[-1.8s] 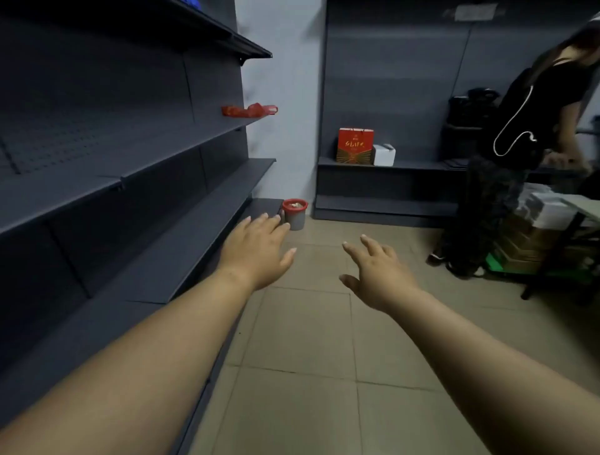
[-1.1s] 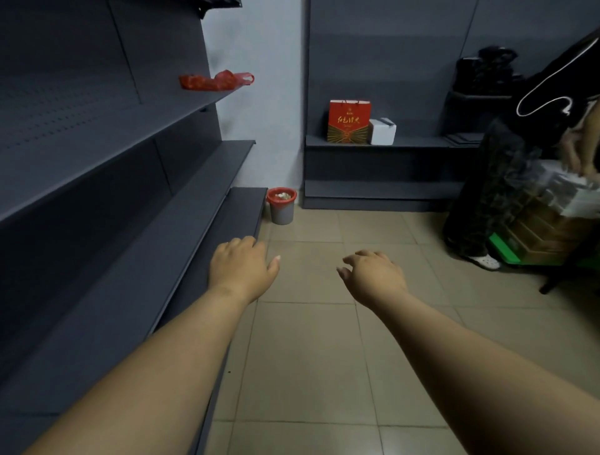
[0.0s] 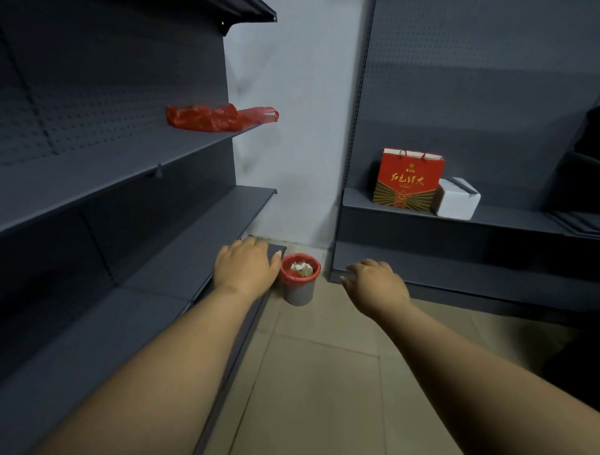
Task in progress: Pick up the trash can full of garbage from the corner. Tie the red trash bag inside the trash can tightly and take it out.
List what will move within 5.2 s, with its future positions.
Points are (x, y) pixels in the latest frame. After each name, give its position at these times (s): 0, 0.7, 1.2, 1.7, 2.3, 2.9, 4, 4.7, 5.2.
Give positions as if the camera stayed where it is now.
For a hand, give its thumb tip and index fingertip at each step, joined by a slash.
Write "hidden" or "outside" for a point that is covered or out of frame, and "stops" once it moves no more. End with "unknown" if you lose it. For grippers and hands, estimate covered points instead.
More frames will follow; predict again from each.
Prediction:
left hand: (277, 250)/(263, 247) (301, 183)/(295, 186) (295, 203)/(287, 206) (284, 257)/(279, 262) (282, 272)/(282, 278) (288, 263)/(291, 263) (293, 261)/(295, 261) (286, 252)/(287, 256) (283, 245)/(284, 245)
right hand: (341, 273)/(348, 267) (333, 192)/(336, 191) (322, 205)/(322, 203) (313, 248)/(314, 249) (313, 270)/(314, 272) (318, 256)/(321, 259) (325, 267)/(327, 269) (325, 257)/(327, 262) (320, 243)/(319, 249)

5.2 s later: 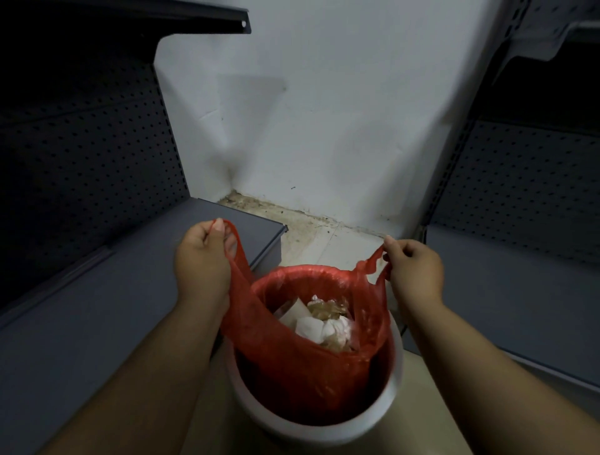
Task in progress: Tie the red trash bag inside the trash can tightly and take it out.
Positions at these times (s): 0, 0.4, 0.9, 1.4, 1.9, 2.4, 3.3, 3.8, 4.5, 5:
red plastic bag filled with trash: (309, 340) (302, 335) (314, 354) (319, 364) (313, 366) (303, 366) (302, 359) (307, 371) (325, 385) (326, 382)
left hand: (219, 223)/(231, 222) (269, 203)/(287, 213) (328, 243)/(335, 285) (302, 227)/(341, 301) (310, 277)/(312, 274) (314, 268)/(319, 298) (271, 266)/(291, 279) (247, 273)/(258, 296) (324, 266)/(355, 316) (330, 293)/(346, 312)
right hand: (391, 232)/(381, 255) (356, 217)/(358, 236) (331, 249)/(335, 255) (310, 271)/(322, 274) (308, 323)/(313, 322) (310, 293)/(306, 247) (381, 265)/(372, 291) (401, 275)/(409, 300) (342, 254)/(339, 261) (348, 277)/(358, 289)

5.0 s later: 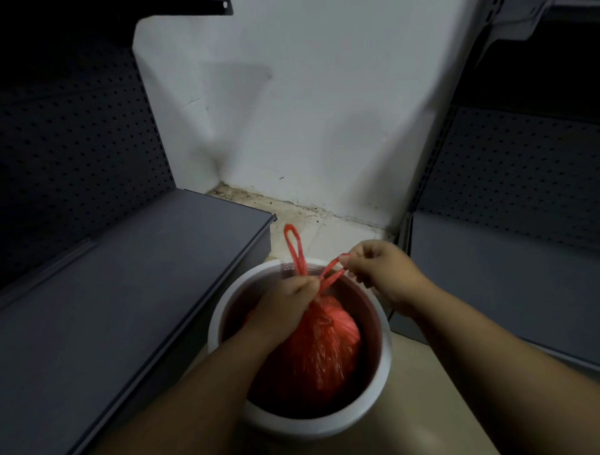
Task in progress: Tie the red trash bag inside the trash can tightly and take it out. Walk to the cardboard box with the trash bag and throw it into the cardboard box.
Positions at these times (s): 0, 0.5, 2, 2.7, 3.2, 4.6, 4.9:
red plastic bag filled with trash: (313, 352) (306, 351) (295, 350) (282, 350) (289, 346) hidden hidden
left hand: (318, 274)/(334, 292) (306, 285)/(306, 277) (288, 290)/(289, 298) (228, 278)/(228, 283) (234, 297)/(241, 278) unknown
right hand: (335, 258)/(345, 269) (302, 308)/(305, 308) (304, 327)/(318, 325) (298, 321)/(297, 316) (305, 315)/(298, 309) unknown

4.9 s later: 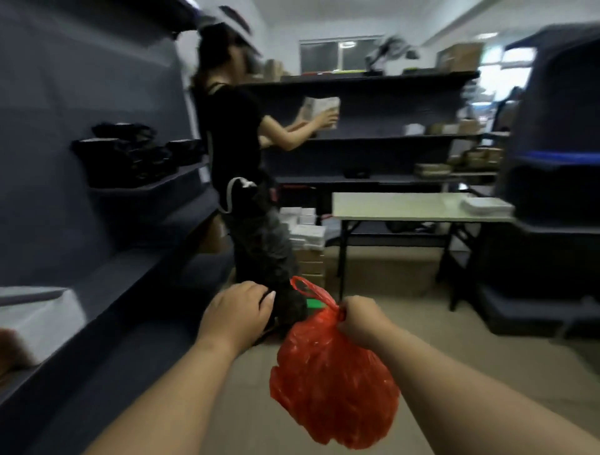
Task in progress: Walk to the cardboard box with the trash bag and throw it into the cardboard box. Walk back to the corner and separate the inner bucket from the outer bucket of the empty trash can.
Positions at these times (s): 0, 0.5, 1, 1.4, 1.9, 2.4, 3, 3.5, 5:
red plastic bag filled with trash: (334, 380) outside outside outside outside hidden hidden hidden hidden
left hand: (274, 290)/(269, 295) outside outside outside outside outside unknown
right hand: (342, 319)/(339, 319) outside outside outside unknown

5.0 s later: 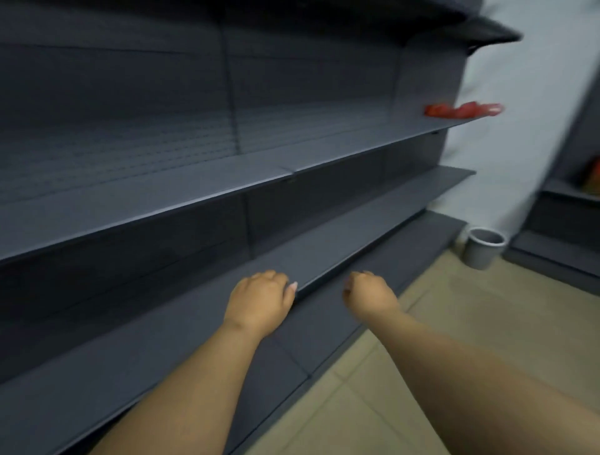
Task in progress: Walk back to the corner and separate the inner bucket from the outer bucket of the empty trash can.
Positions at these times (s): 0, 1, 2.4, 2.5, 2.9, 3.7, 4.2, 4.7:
left hand: (292, 280)/(284, 284) (488, 182)/(479, 188) (535, 148)/(530, 152) (534, 145)/(529, 149) (530, 147)/(526, 150) (491, 204)/(487, 204) (473, 232)/(469, 231) (470, 231)/(468, 231)
right hand: (353, 290)/(351, 292) (526, 209)/(527, 209) (562, 158)/(559, 159) (560, 155)/(558, 156) (554, 156)/(553, 158) (511, 209)/(509, 211) (500, 236)/(501, 237) (503, 236)/(503, 235)

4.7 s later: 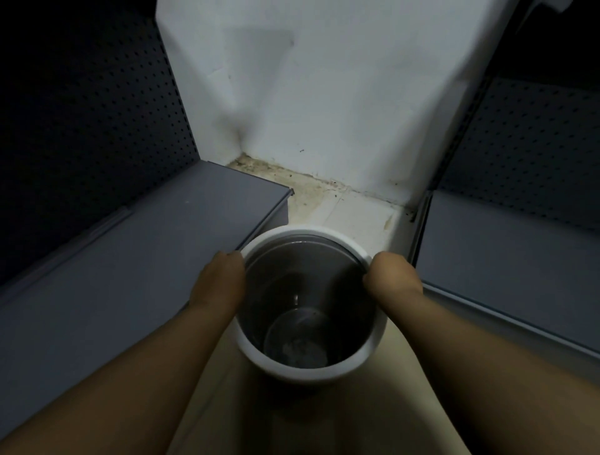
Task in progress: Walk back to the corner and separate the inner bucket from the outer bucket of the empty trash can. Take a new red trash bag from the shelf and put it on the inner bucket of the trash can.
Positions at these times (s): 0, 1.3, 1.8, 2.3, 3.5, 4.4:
white trash can rim ring: (307, 302) (469, 358) (455, 409) (423, 386) hidden hidden
left hand: (248, 272)/(242, 270) (313, 214)/(307, 231) (300, 230)/(293, 241) (290, 240)/(283, 245) unknown
right hand: (378, 276)/(377, 282) (483, 283)/(481, 277) (472, 336)/(470, 331) (466, 333)/(459, 328) unknown

